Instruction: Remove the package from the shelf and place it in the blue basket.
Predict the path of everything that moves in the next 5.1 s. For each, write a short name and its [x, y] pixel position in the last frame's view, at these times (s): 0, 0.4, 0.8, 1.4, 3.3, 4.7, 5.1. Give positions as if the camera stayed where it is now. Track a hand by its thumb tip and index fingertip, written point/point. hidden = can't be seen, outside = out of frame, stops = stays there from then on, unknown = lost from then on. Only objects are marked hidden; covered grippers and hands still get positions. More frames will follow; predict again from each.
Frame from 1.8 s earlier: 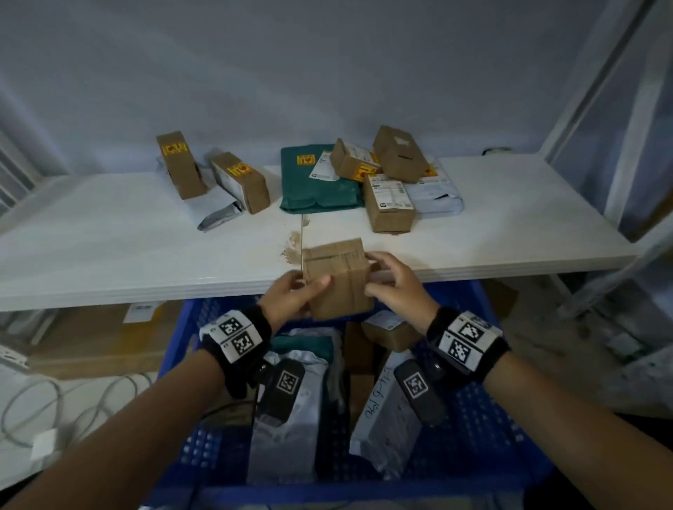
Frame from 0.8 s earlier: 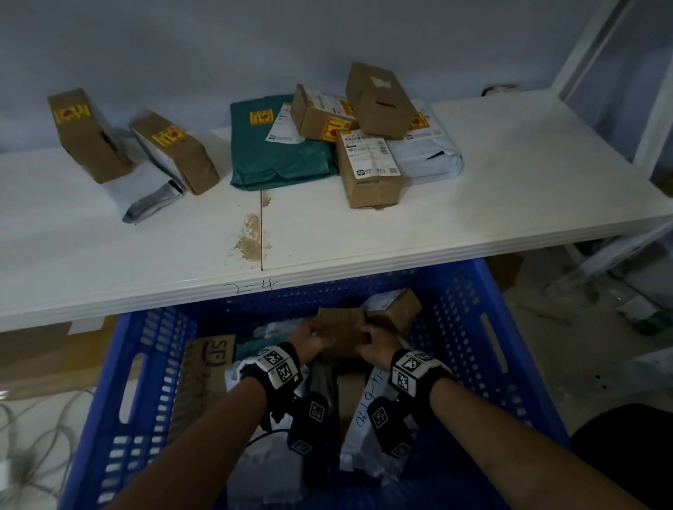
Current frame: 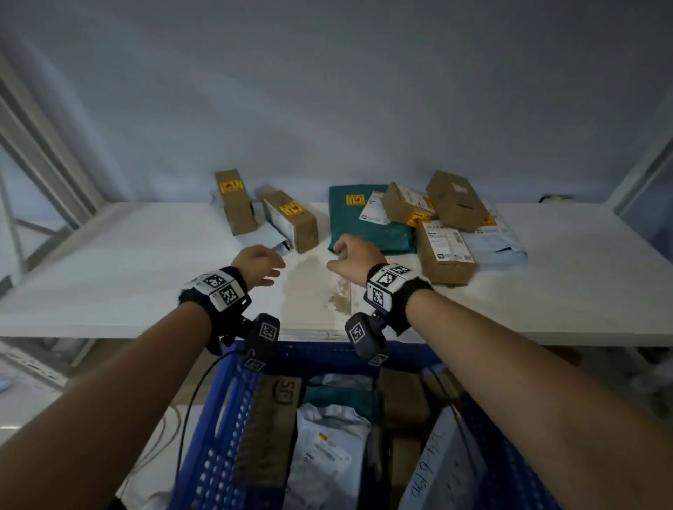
flat cardboard box with yellow sticker: [290, 220] [290, 220] [289, 217] [322, 258] outside stops
green mailer bag: [366, 218] [366, 218] [366, 218] [366, 218] [366, 218] [364, 221] [356, 246]
left hand: [283, 262]/[283, 264] [287, 236]/[283, 235] [291, 237]/[292, 235] [300, 258]/[301, 260] [429, 477]/[423, 479] [342, 234]/[338, 238] [321, 239]/[318, 258]
right hand: [327, 265]/[333, 253] [299, 251]/[317, 219] [292, 248]/[305, 217] [325, 286]/[333, 254] [495, 470]/[505, 479] [382, 248]/[405, 235] [375, 256]/[396, 260]

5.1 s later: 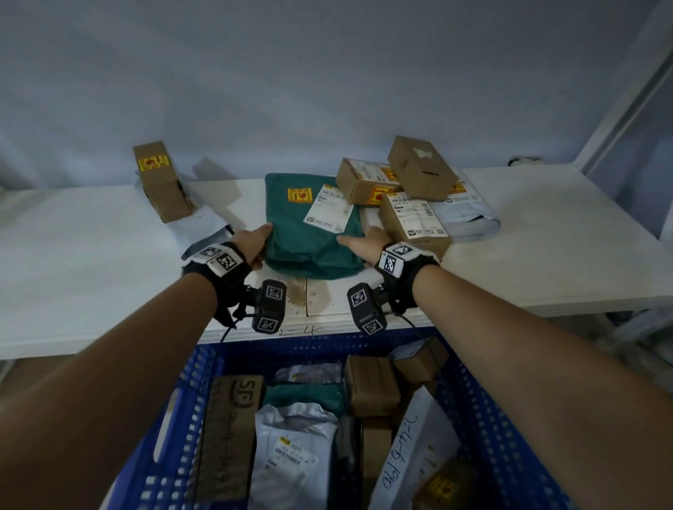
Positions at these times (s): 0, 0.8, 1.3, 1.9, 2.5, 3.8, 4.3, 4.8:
green mailer bag: [312, 225] [309, 361] [391, 445] [441, 457] [453, 468] stops
cardboard box with white shipping label: [414, 223] [414, 223] [414, 223] [414, 223] [414, 223] [373, 268] [305, 331] [232, 430]
left hand: [269, 220]/[269, 242] [246, 448]/[275, 391] [356, 458]/[360, 442] [417, 454]/[422, 455] [348, 334]/[344, 338] [373, 279]/[354, 272] [279, 355]/[282, 336] [201, 449]/[194, 447]
right hand: [333, 236]/[358, 239] [360, 332]/[356, 324] [436, 418]/[433, 421] [473, 401]/[475, 407] [398, 321]/[397, 331] [376, 269]/[391, 257] [280, 374]/[282, 347] [221, 474]/[226, 460]

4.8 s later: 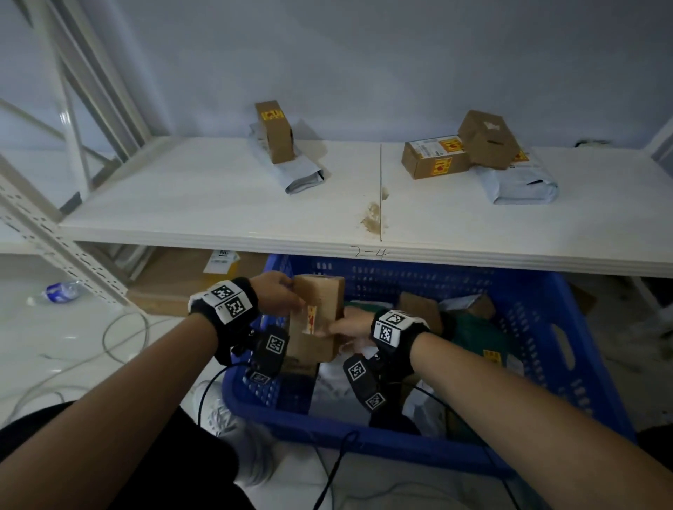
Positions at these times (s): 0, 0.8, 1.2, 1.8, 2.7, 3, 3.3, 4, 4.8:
cardboard box with white shipping label: [314, 319] [287, 385] stops
narrow cardboard box with yellow sticker: [274, 131] [274, 131] [274, 131] [274, 131] [327, 160] [329, 152] [356, 176] [368, 298] [360, 291]
narrow grey mailer bag: [292, 167] [292, 167] [292, 167] [292, 168] [339, 193] [339, 193] [339, 193] [339, 193] [332, 186]
left hand: [307, 307]/[299, 309] [305, 292]/[298, 302] [307, 204]/[306, 206] [283, 163]/[271, 177] [329, 191]/[298, 183] [346, 165]/[317, 151] [362, 172]/[341, 158] [348, 295]/[350, 257] [313, 198]/[293, 197]
right hand: [313, 334]/[314, 330] [328, 321]/[333, 329] [330, 210]/[327, 216] [306, 169]/[319, 160] [346, 169]/[360, 170] [341, 141]/[338, 149] [385, 157]/[382, 166] [404, 282]/[415, 279] [345, 207]/[356, 194]

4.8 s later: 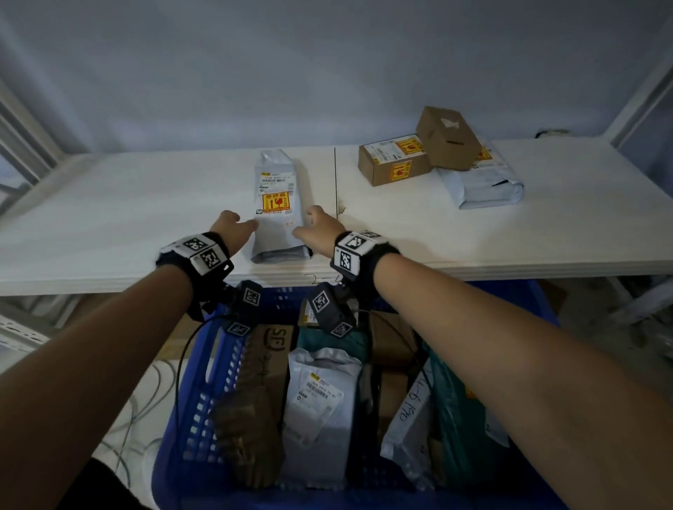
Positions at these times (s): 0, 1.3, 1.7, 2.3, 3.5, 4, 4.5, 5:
narrow grey mailer bag: [277, 206] [374, 368] [370, 415] stops
cardboard box with two yellow stickers: [394, 160] [394, 160] [394, 160] [394, 160] [364, 207] [315, 292] [267, 332] [274, 350]
left hand: [256, 221]/[235, 220] [356, 393]/[355, 386] [350, 360]/[348, 367] [367, 195]/[355, 190] [364, 219]/[334, 210] [276, 293]/[295, 315] [244, 343]/[246, 346] [245, 326]/[245, 342]
right hand: [293, 231]/[306, 213] [402, 388]/[401, 381] [429, 357]/[432, 363] [409, 205]/[423, 195] [388, 207]/[406, 181] [324, 297]/[349, 256] [279, 334]/[298, 305] [310, 359]/[318, 333]

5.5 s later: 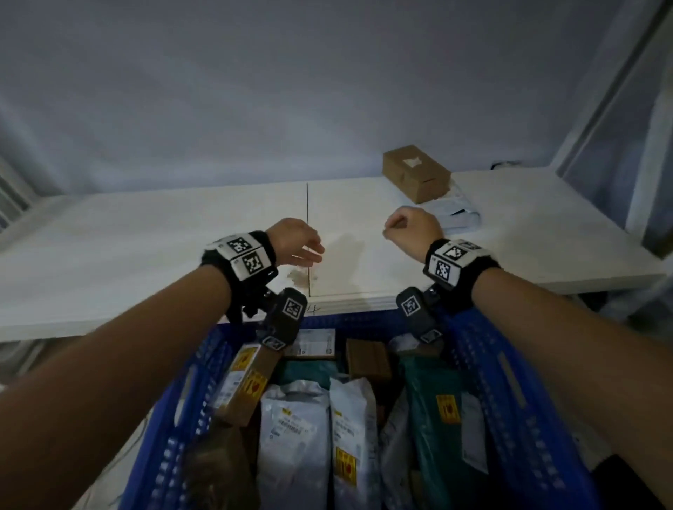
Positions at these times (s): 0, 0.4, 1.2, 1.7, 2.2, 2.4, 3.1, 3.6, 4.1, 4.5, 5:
cardboard box with torn label patch: [415, 174] [415, 172] [391, 242] [474, 454] [481, 457] stops
wide grey mailer bag: [450, 209] [450, 209] [450, 209] [450, 209] [450, 209] [450, 209] [431, 203] [414, 224] [385, 376] [381, 441] [384, 445]
left hand: [318, 237]/[319, 243] [383, 201]/[384, 203] [386, 250]/[368, 246] [452, 417]/[437, 414] [374, 278]/[370, 282] [381, 245]/[376, 251] [416, 212]/[408, 218] [385, 270]/[386, 254] [355, 419]/[362, 413] [347, 436]/[349, 433] [281, 374]/[279, 371]
right hand: [385, 232]/[387, 230] [417, 199]/[448, 163] [392, 249]/[417, 224] [465, 403]/[479, 388] [454, 262]/[463, 252] [448, 232]/[468, 217] [438, 207]/[464, 197] [425, 245]/[427, 236] [409, 386]/[407, 370] [414, 416]/[425, 413] [386, 368]/[394, 349]

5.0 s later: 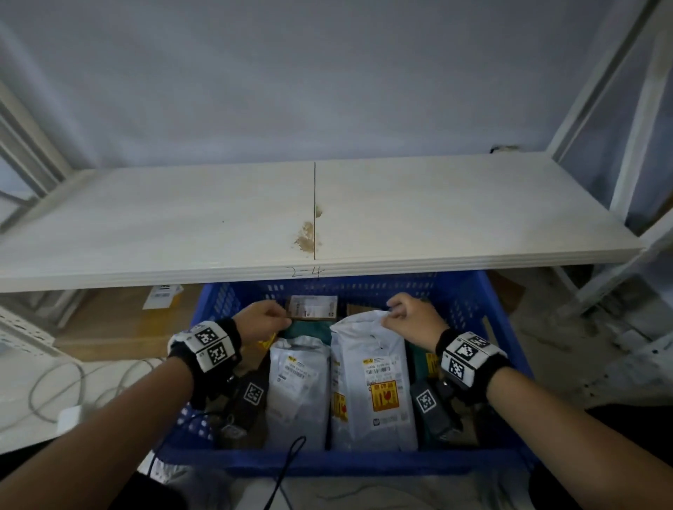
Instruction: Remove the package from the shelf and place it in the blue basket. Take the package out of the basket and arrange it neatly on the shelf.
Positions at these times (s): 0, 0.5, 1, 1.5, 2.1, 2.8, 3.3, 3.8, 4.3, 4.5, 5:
cardboard box with two yellow stickers: [260, 345] [260, 345] [260, 345] [260, 345] [260, 345] [256, 332] [256, 330] [286, 337] [348, 239] [377, 229] [436, 196]
left hand: [288, 320]/[286, 319] [280, 319]/[277, 312] [289, 324]/[283, 319] [325, 355]/[312, 345] [343, 365]/[337, 364] [251, 319]/[230, 311] [263, 322]/[241, 324] [285, 345]/[279, 312] [325, 235]/[302, 209] [363, 238]/[357, 233] [438, 219]/[422, 207]
right hand: [378, 319]/[387, 305] [353, 321]/[362, 299] [336, 323]/[343, 305] [341, 348]/[345, 311] [366, 350]/[379, 316] [269, 323]/[283, 313] [259, 325]/[275, 311] [303, 295]/[317, 292] [361, 235]/[369, 243] [385, 228]/[398, 236] [442, 210]/[451, 194]

